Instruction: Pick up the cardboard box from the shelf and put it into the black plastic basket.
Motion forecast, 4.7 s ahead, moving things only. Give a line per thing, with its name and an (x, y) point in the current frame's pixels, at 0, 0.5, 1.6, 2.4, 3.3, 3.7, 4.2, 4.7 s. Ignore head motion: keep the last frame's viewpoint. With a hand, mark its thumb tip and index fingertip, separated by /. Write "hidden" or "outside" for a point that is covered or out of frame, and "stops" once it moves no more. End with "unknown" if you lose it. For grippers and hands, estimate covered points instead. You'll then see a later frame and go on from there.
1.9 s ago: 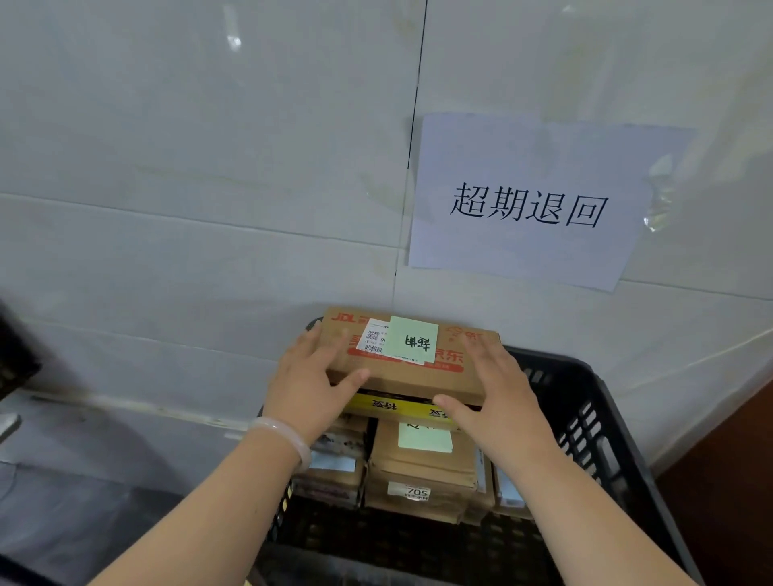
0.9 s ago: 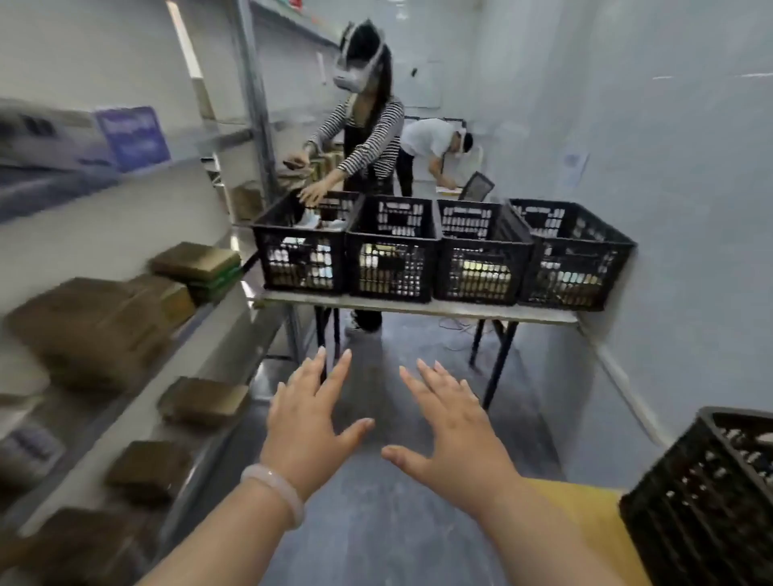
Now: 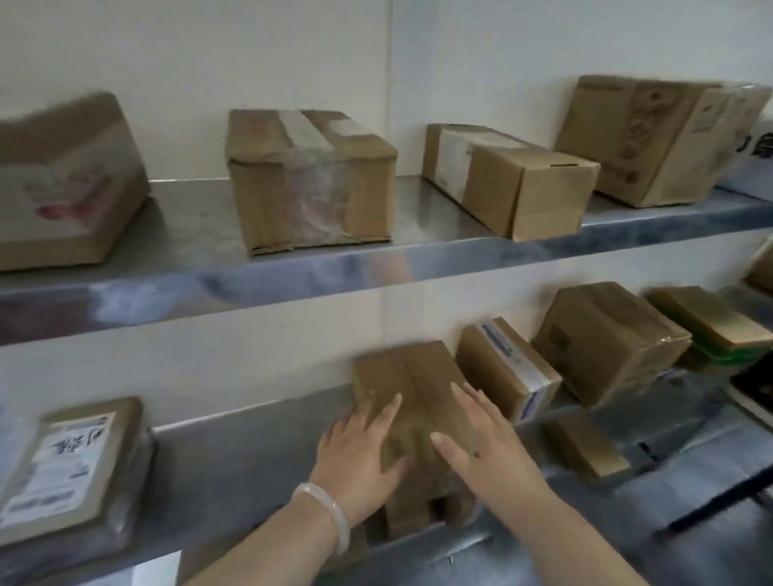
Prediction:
flat cardboard box with yellow and red tape: (413, 417) (423, 411) (421, 405) (377, 433) (365, 427) (372, 421) stops
small box with white-purple tape and blue note: (507, 369) (507, 369) (507, 369) (507, 369) (507, 369) (494, 367) (479, 368) (471, 363)
left hand: (412, 452)/(398, 386) (412, 426)/(392, 392) (424, 383)/(397, 384) (339, 426)/(326, 406) (378, 405)/(339, 364) (495, 405)/(473, 366) (535, 364)/(503, 343) (536, 347)/(484, 339)
right hand: (431, 427)/(452, 376) (448, 415)/(465, 373) (450, 392)/(448, 352) (413, 434)/(417, 389) (407, 422)/(411, 371) (508, 378)/(521, 337) (535, 378)/(523, 351) (544, 364)/(525, 334)

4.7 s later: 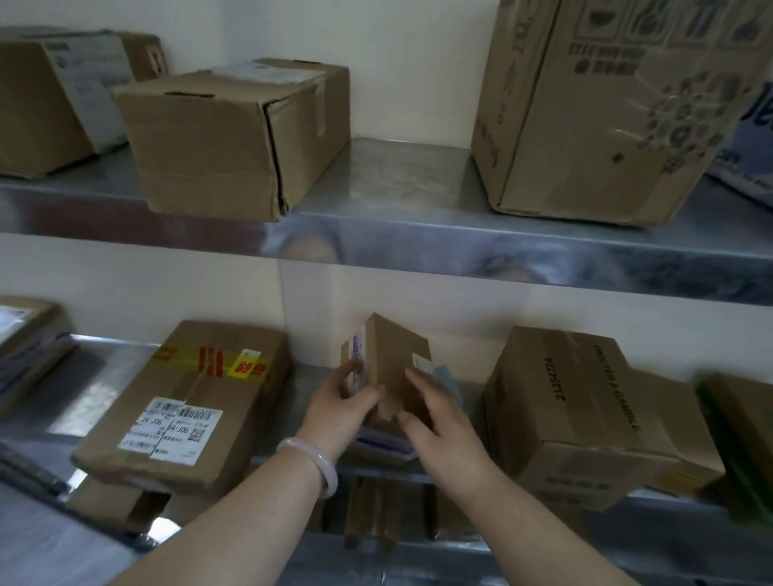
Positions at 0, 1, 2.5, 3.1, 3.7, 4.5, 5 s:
small box with white-purple tape and blue note: (389, 381) (384, 358) (481, 516) hidden hidden hidden hidden
left hand: (389, 384)/(363, 355) (414, 402)/(339, 335) (439, 540)/(460, 483) unknown
right hand: (399, 410)/(404, 364) (412, 397)/(411, 356) outside/(538, 551) unknown

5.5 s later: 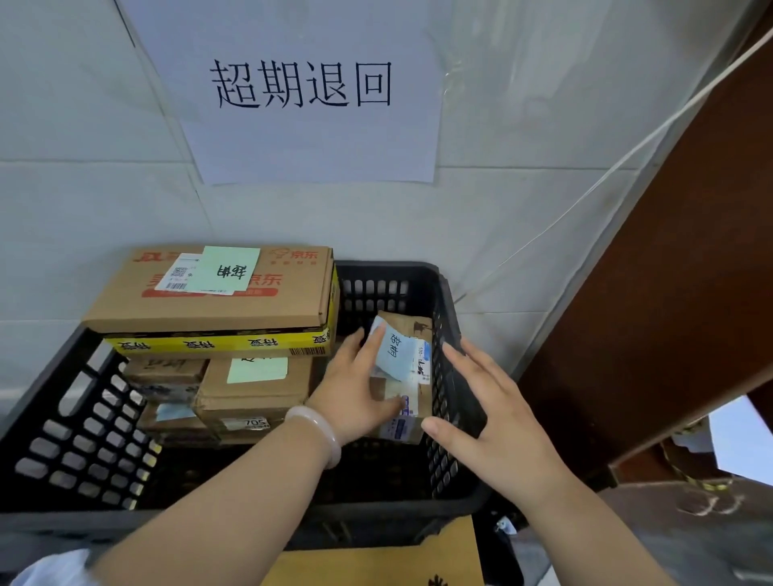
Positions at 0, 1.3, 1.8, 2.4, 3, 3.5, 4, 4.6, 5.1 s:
small box with white-purple tape and blue note: (400, 377) (370, 469) hidden hidden hidden hidden hidden hidden hidden
left hand: (403, 397)/(384, 318) outside unknown
right hand: (426, 427)/(443, 341) outside unknown

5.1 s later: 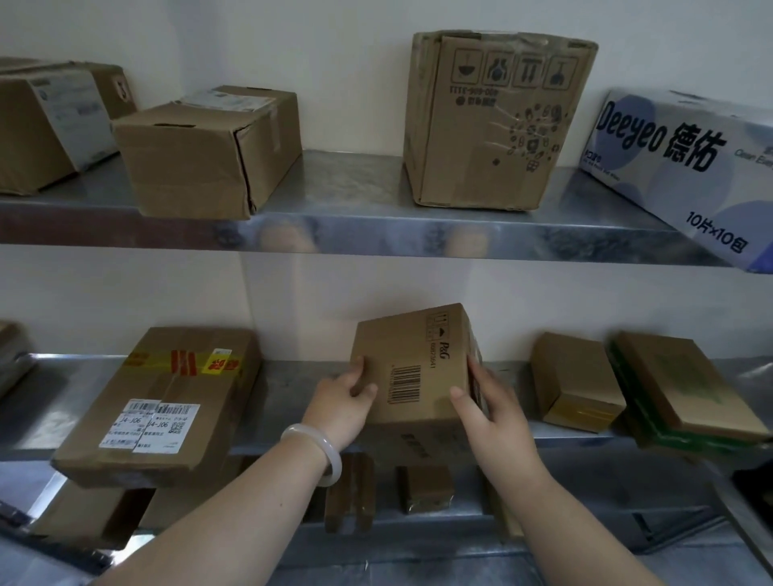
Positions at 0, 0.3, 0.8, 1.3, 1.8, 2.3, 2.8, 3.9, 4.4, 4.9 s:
Procter & Gamble cardboard box: (417, 384) (413, 391) (396, 387) (418, 383) (425, 373) (407, 376) stops
small box with amber tape and blue note: (576, 382) (576, 382) (576, 382) (576, 382) (576, 382) (576, 382) (573, 378) (552, 363) (557, 362) (579, 354)
left hand: (376, 376)/(360, 350) (417, 377)/(372, 356) (390, 364)/(383, 333) (418, 382)/(397, 340) (430, 370)/(410, 335) (532, 361)/(530, 307) (603, 381)/(584, 341) (573, 349)/(545, 353) (607, 360)/(555, 345) (606, 353)/(607, 336)
right hand: (453, 383)/(456, 353) (438, 385)/(449, 348) (431, 396)/(445, 357) (446, 391)/(460, 352) (468, 385)/(477, 347) (522, 368)/(541, 333) (604, 376)/(621, 349) (615, 355)/(601, 343) (631, 371)/(606, 348) (640, 362)/(627, 331)

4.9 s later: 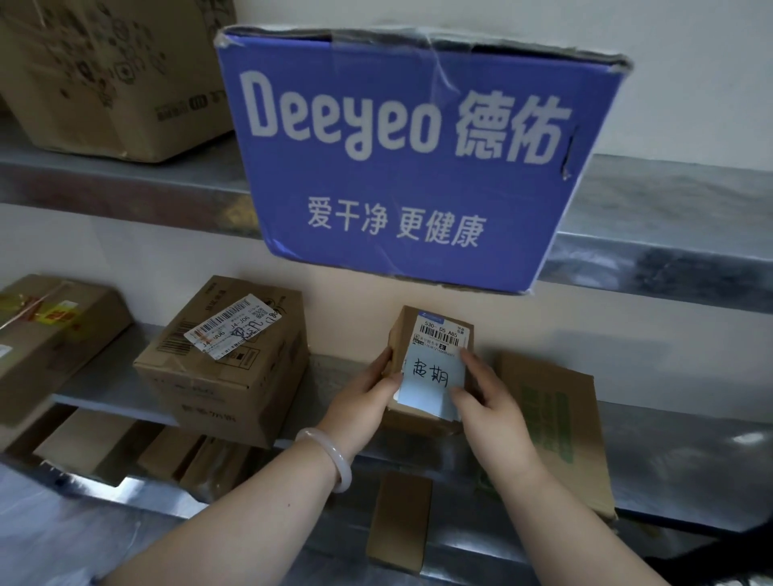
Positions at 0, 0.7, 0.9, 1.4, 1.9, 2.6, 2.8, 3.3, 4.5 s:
small box with amber tape and blue note: (429, 369) (318, 337) (146, 386) hidden hidden hidden hidden hidden hidden
left hand: (403, 367)/(409, 348) (292, 365)/(254, 294) (105, 440)/(52, 355) unknown
right hand: (454, 387)/(456, 347) (343, 373)/(350, 313) (180, 424)/(166, 352) unknown

